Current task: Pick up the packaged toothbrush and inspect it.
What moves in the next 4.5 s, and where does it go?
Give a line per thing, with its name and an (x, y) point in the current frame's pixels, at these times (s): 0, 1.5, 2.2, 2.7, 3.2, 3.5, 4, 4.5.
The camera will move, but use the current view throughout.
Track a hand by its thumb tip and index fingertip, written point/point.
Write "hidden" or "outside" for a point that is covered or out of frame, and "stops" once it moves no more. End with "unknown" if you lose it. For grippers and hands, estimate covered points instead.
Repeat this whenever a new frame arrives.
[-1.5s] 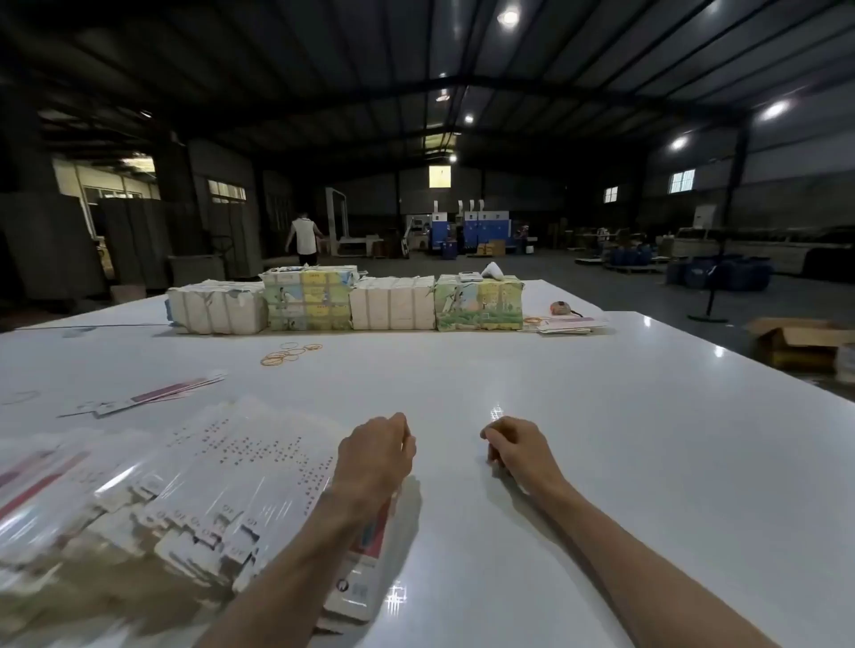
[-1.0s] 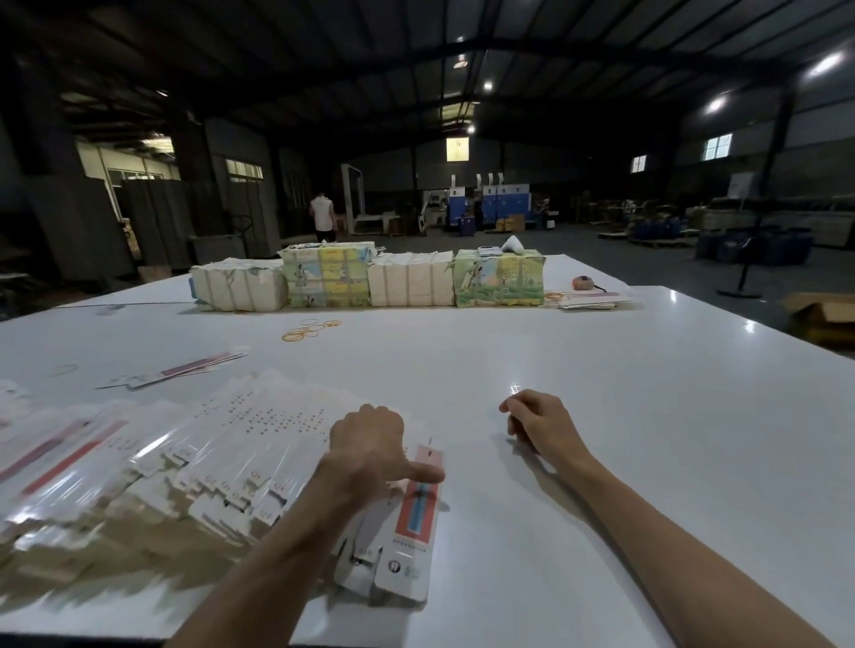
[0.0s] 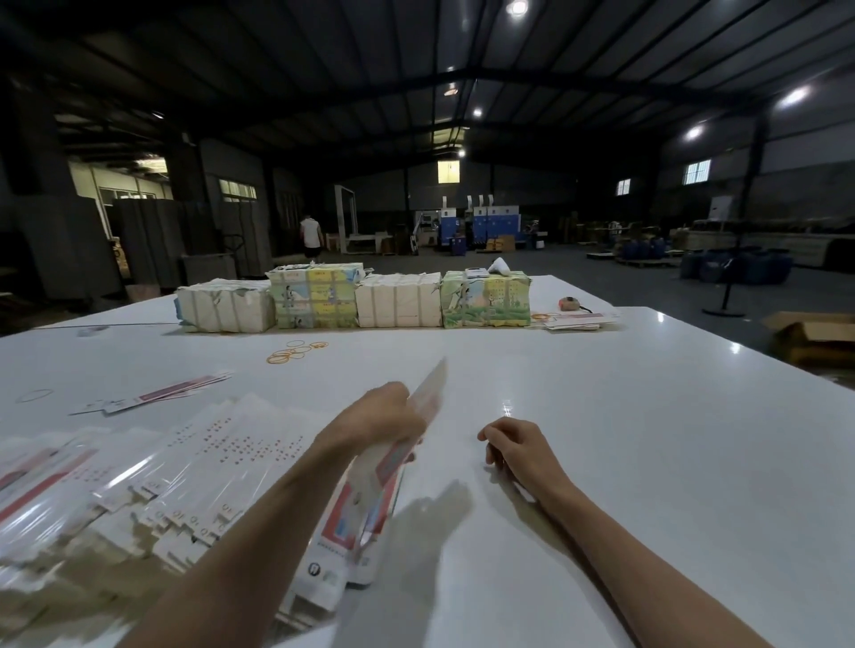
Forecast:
pink and white toothbrush box: (394, 448) (466, 455) (452, 442) (460, 450) (457, 463) (455, 465) (449, 465) (445, 463)
left hand: (426, 423)/(412, 418) (465, 385)/(504, 428) (448, 384)/(489, 421) (510, 435)/(466, 367) (507, 450)/(478, 387) (511, 460)/(485, 396) (509, 459)/(483, 394) (509, 463)/(480, 385)
right hand: (492, 434)/(481, 445) (493, 386)/(487, 397) (471, 397)/(476, 369) (478, 396)/(482, 367) (505, 383)/(501, 373) (503, 392)/(501, 388) (500, 385)/(495, 389) (504, 390)/(492, 389)

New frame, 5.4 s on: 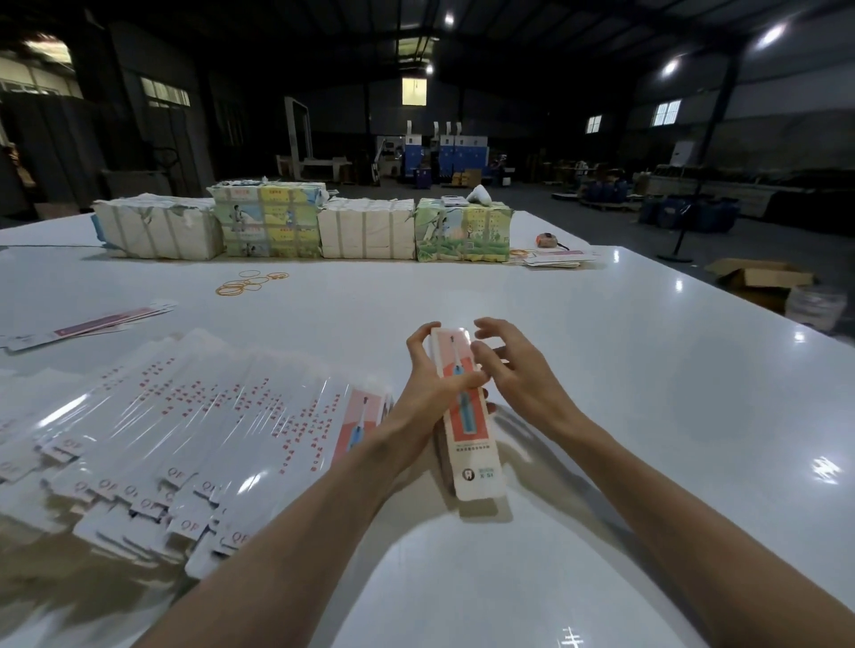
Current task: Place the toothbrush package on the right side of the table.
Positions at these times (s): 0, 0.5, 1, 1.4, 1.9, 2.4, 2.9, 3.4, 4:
pink and white toothbrush box: (464, 412) (536, 396) (839, 458) (827, 437) stops
pink and white toothbrush box: (354, 432) (354, 432) (354, 432) (354, 432) (355, 464) (355, 498) (376, 406) (474, 420) (466, 420)
left hand: (484, 369)/(439, 324) (498, 369)/(481, 341) (500, 409)/(528, 409) (494, 410)/(521, 409) (441, 371)/(439, 356) (396, 461)/(348, 411) (405, 379)/(387, 373) (453, 336)/(497, 372) (464, 339)/(496, 384)
right hand: (476, 342)/(475, 321) (507, 396)/(521, 356) (794, 449)/(794, 424) (726, 408)/(728, 377) (491, 375)/(481, 375) (487, 381)/(473, 383) (485, 376)/(470, 378) (500, 333)/(494, 318) (485, 334)/(477, 334)

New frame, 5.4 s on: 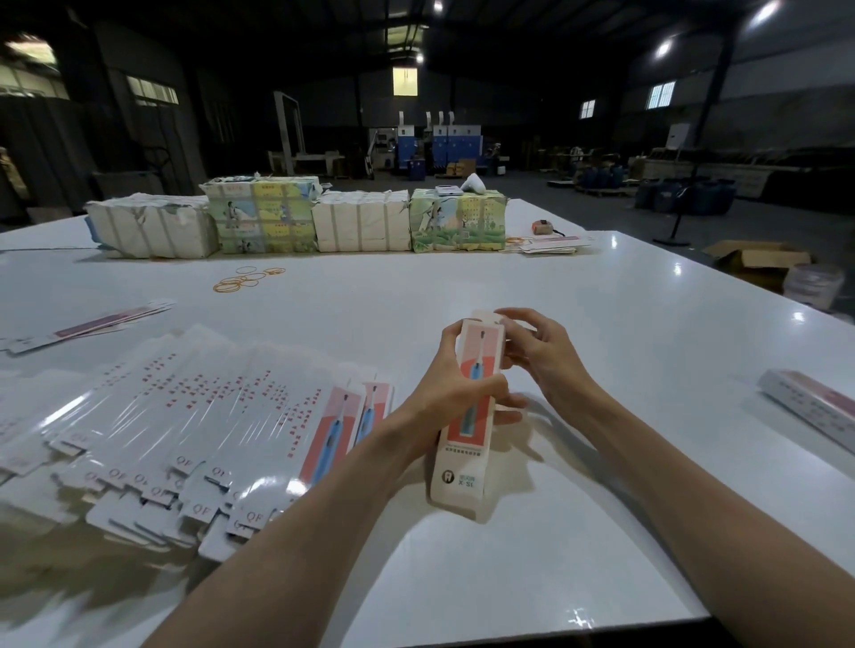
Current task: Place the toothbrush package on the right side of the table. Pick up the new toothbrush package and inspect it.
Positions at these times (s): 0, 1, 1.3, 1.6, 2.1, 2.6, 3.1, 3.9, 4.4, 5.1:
pink and white toothbrush box: (472, 412) (468, 410) (466, 407) (460, 407) (466, 383) (641, 379) outside (803, 411) stops
pink and white toothbrush box: (325, 444) (325, 444) (325, 444) (325, 444) (325, 444) (325, 444) (325, 444) (325, 444) (335, 483) (463, 384)
left hand: (513, 384)/(478, 325) (513, 393)/(489, 309) (506, 384)/(475, 312) (502, 378)/(468, 318) (454, 330)/(434, 313) (500, 380)/(519, 373) (498, 392)/(523, 394) (472, 367)/(477, 361) (372, 451)/(318, 405) (479, 348)/(476, 351)
right hand: (504, 317)/(494, 314) (507, 316)/(495, 316) (499, 317)/(484, 312) (487, 319)/(478, 323) (450, 351)/(453, 331) (615, 392)/(627, 356) (820, 436)/(815, 397) (506, 352)/(500, 349) (514, 356)/(499, 354) (514, 338)/(501, 337)

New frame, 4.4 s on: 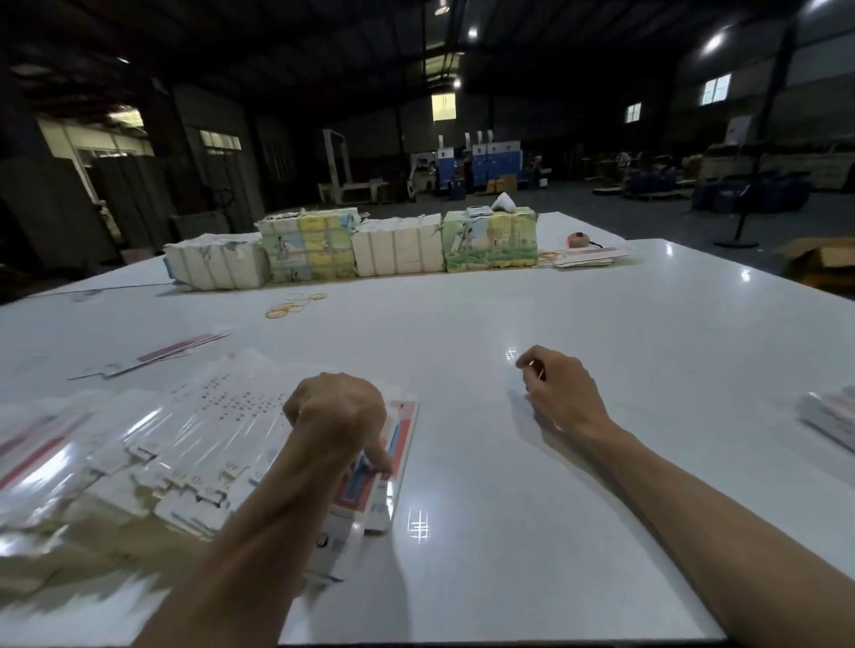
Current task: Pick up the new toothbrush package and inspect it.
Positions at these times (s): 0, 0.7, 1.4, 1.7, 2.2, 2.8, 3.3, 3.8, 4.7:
pink and white toothbrush box: (350, 488) (470, 400) (491, 426) (484, 420) (460, 404) (488, 401) (478, 417) (481, 420) (474, 417)
left hand: (394, 462)/(347, 419) (495, 365)/(494, 367) (478, 348)/(515, 384) (485, 342)/(531, 388) (472, 329)/(499, 367) (536, 370)/(481, 311) (525, 389)/(485, 337) (539, 402)/(505, 344) (540, 414)/(502, 326)
right hand: (535, 371)/(520, 370) (533, 354)/(520, 353) (507, 351)/(504, 354) (511, 341)/(509, 359) (494, 338)/(497, 321) (504, 336)/(507, 308) (498, 345)/(492, 351) (526, 338)/(517, 332) (528, 332)/(521, 336)

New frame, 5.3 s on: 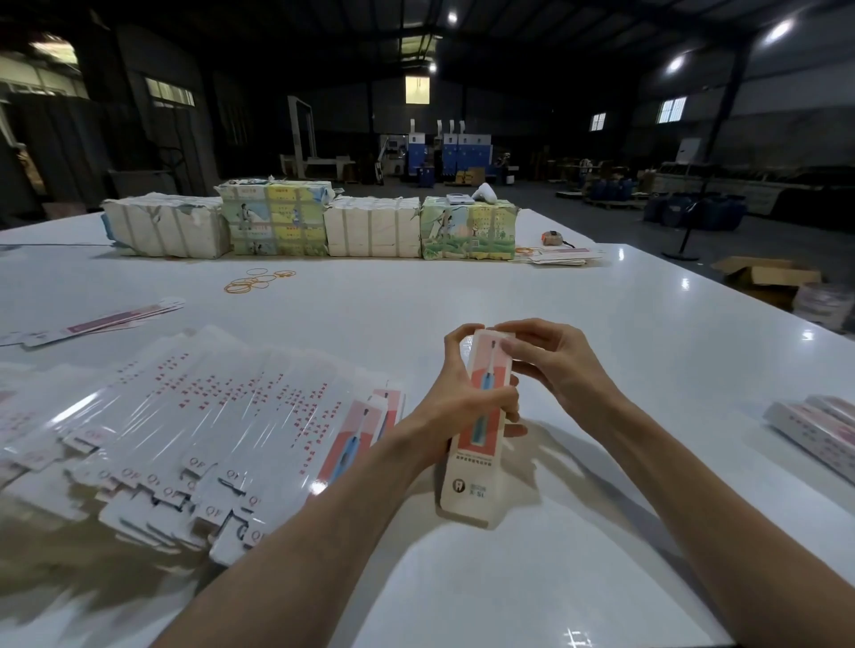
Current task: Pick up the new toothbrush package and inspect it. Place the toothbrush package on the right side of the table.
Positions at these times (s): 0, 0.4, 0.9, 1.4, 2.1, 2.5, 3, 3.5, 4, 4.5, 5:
pink and white toothbrush box: (480, 421) (489, 420) (517, 384) (817, 460) (821, 444) stops
pink and white toothbrush box: (343, 452) (343, 452) (343, 452) (343, 452) (343, 452) (343, 452) (330, 493) (462, 402) (489, 427) (483, 425) (490, 420)
left hand: (521, 402)/(486, 327) (520, 386)/(478, 334) (491, 342)/(466, 329) (516, 392)/(533, 382) (498, 369)/(517, 364) (436, 427)/(396, 382) (381, 457)/(331, 407) (486, 335)/(483, 352) (461, 344)/(487, 386) (463, 337)/(496, 377) (485, 334)/(524, 375)
right hand: (508, 340)/(499, 332) (499, 341)/(489, 332) (497, 387)/(498, 362) (781, 451)/(773, 420) (552, 358)/(548, 349) (525, 379)/(513, 376) (526, 374)/(510, 372) (531, 353)/(518, 346) (498, 358)/(493, 349) (499, 350)/(493, 341) (514, 339)/(513, 350)

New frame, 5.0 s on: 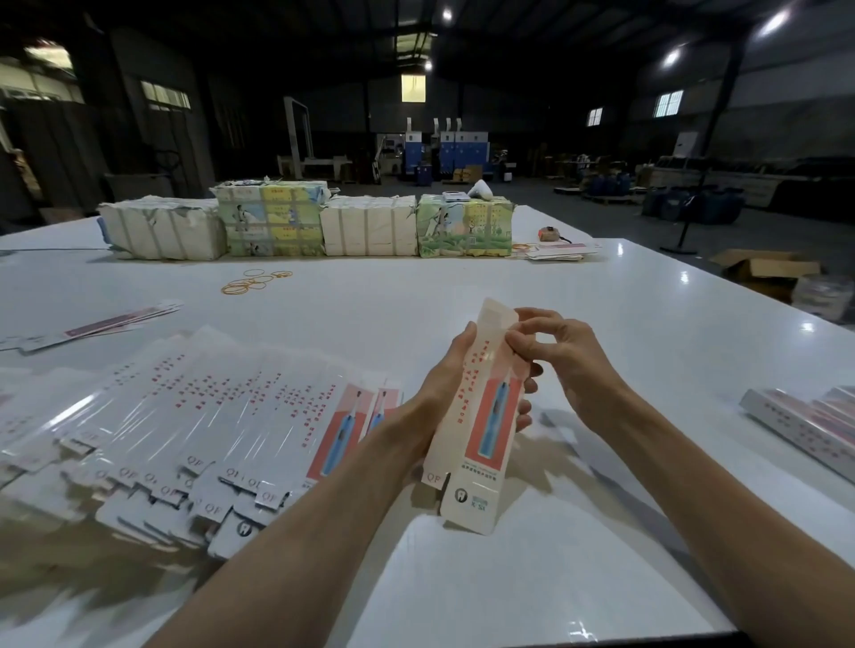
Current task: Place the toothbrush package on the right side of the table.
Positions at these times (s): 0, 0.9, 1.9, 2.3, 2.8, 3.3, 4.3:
pink and white toothbrush box: (484, 414) (468, 407) (480, 402) (485, 410) (485, 420) stops
left hand: (479, 329)/(519, 369) (473, 321)/(506, 363) (519, 365)/(470, 305) (527, 378)/(483, 317) (534, 386)/(500, 326) (538, 399)/(499, 317) (529, 378)/(486, 323)
right hand: (508, 333)/(507, 344) (500, 330)/(494, 317) (488, 335)/(493, 307) (522, 314)/(515, 307) (529, 322)/(514, 319) (532, 326)/(519, 325) (506, 334)/(494, 323)

